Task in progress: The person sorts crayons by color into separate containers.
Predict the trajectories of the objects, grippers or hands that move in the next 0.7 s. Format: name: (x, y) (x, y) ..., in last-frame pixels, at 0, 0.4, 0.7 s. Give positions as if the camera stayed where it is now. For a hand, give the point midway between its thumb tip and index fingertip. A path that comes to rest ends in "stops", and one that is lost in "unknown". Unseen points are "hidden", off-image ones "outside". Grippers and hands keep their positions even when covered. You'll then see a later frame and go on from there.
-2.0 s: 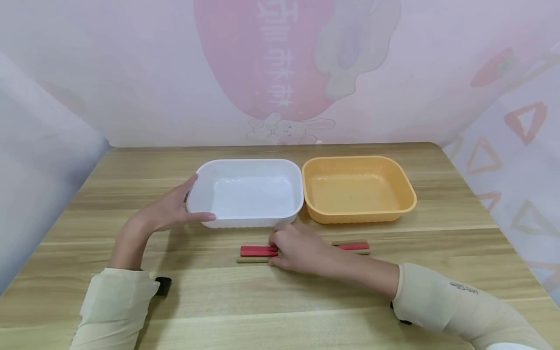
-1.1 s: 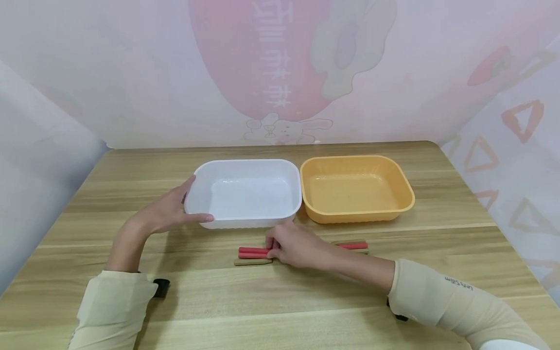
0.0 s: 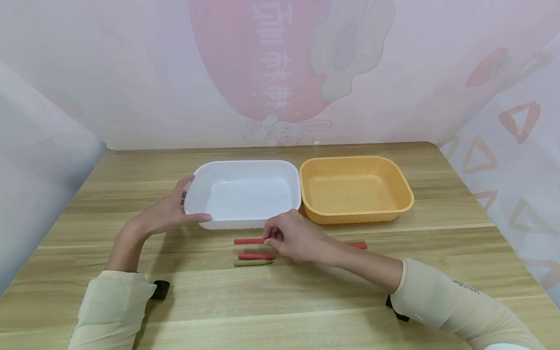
red crayon: (251, 241) (248, 235) (247, 217)
right hand: (257, 242) (254, 236) (253, 221)

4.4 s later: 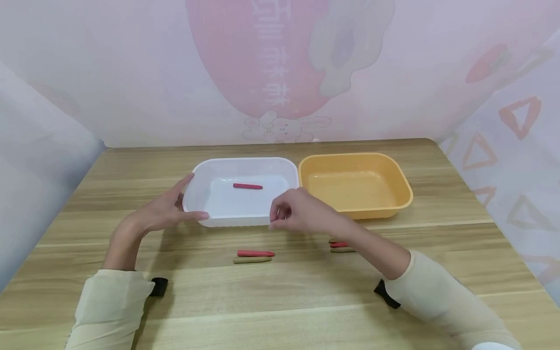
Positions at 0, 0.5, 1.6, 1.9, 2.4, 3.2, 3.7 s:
red crayon: (255, 254) (255, 254) (254, 254) (254, 254) (254, 251) (251, 215) (254, 193)
right hand: (263, 227) (259, 256) (254, 260) (253, 259) (251, 252) (252, 217) (254, 193)

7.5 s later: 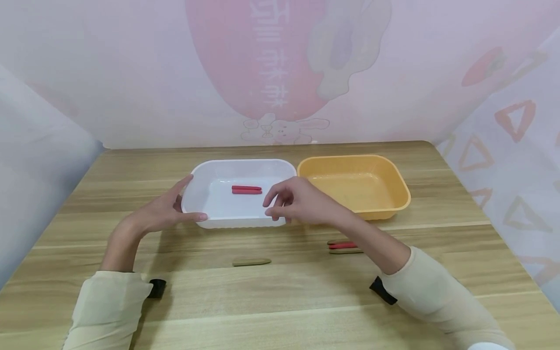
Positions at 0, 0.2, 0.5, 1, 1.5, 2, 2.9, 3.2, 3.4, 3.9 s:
olive crayon: (251, 262) (251, 262) (251, 262) (251, 262) (251, 262) (250, 262) (249, 259) (250, 255) (249, 252) (246, 237)
right hand: (257, 212) (257, 219) (258, 234) (252, 251) (250, 256) (253, 260) (251, 256) (249, 252) (248, 249) (248, 235)

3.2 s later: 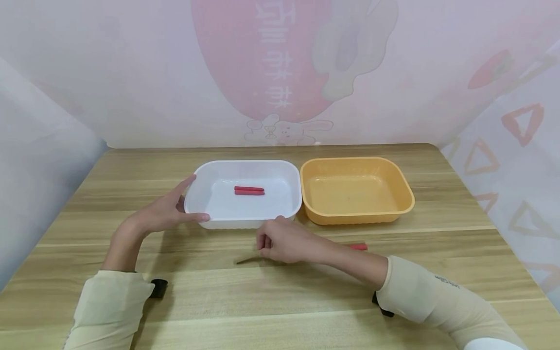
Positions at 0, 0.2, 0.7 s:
olive crayon: (252, 257) (251, 254) (248, 238)
right hand: (251, 253) (250, 250) (250, 236)

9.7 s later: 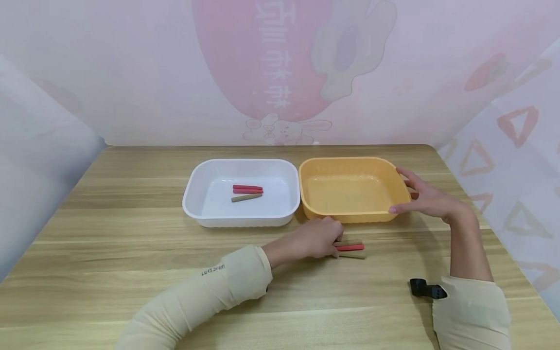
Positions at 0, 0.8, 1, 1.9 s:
olive crayon: (348, 242) (345, 240) (344, 239) (345, 208)
left hand: (324, 250) (325, 240) (325, 237) (321, 209)

